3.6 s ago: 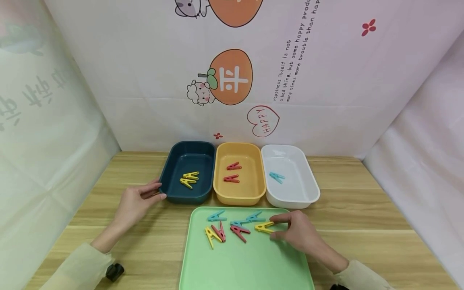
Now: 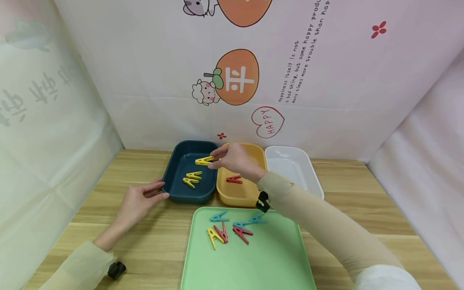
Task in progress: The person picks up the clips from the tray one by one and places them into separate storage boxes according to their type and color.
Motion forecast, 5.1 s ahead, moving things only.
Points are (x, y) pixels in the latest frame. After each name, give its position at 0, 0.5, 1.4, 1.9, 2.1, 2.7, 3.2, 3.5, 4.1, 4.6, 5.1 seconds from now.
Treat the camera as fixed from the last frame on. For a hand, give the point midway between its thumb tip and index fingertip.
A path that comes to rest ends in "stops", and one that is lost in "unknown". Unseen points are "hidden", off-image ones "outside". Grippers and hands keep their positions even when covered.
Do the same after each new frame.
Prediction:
yellow clothespin: (204, 161) (197, 162) (201, 170) (206, 169) stops
right hand: (214, 162) (205, 161) (206, 161) (213, 169) (216, 177) (245, 195) (262, 207) (266, 215) (265, 229) (255, 235) (250, 240)

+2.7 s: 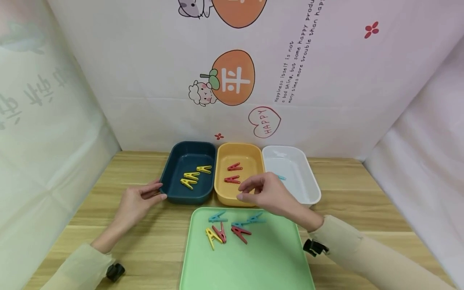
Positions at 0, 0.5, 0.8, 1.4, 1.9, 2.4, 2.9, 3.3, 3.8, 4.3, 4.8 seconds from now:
red clothespin: (241, 233) (241, 233) (241, 233) (241, 233) (241, 233) (240, 233) (243, 235) (245, 236) (249, 236) (255, 235) (257, 236)
right hand: (242, 195) (260, 206) (263, 215) (263, 229) (253, 235) (248, 239) (255, 240) (255, 240) (259, 241) (265, 241) (268, 241)

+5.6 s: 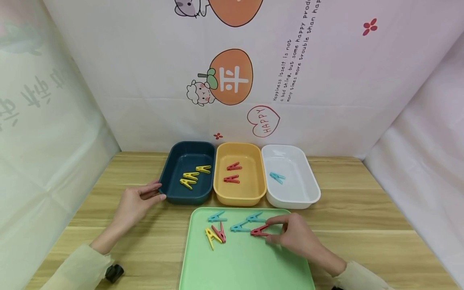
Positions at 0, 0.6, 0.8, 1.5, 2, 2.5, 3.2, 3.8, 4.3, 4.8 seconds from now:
red clothespin: (260, 231) (261, 233) (261, 233) (265, 232) (266, 227) (269, 207) (258, 175) (242, 164) (233, 161) (230, 162)
right hand: (270, 232) (270, 235) (271, 234) (274, 233) (276, 228) (279, 208) (268, 176) (251, 164) (243, 162) (239, 162)

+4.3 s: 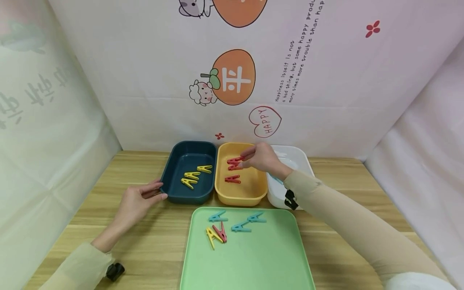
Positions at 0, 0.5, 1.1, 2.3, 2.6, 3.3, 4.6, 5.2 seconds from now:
red clothespin: (235, 161) (232, 162) (232, 165) (235, 173) stops
right hand: (244, 162) (240, 162) (240, 165) (264, 206) (271, 220) (269, 223) (266, 222) (269, 226)

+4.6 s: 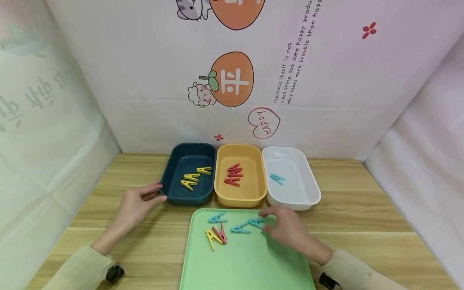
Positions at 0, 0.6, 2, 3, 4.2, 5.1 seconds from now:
light blue clothespin: (257, 223) (260, 225) (265, 229) (269, 231) (274, 220) (287, 178)
right hand: (265, 224) (269, 228) (276, 233) (280, 232) (285, 221) (298, 179)

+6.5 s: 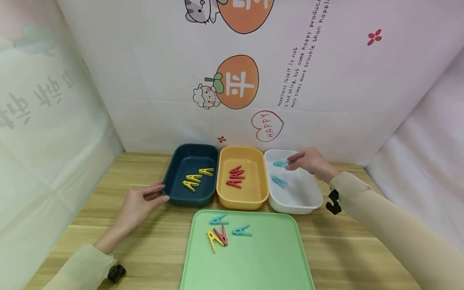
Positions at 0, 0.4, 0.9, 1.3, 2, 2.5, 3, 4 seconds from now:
light blue clothespin: (281, 164) (280, 165) (282, 168) (283, 176) stops
right hand: (291, 164) (290, 165) (292, 167) (300, 167) (301, 194) (287, 219) (279, 229) (255, 230)

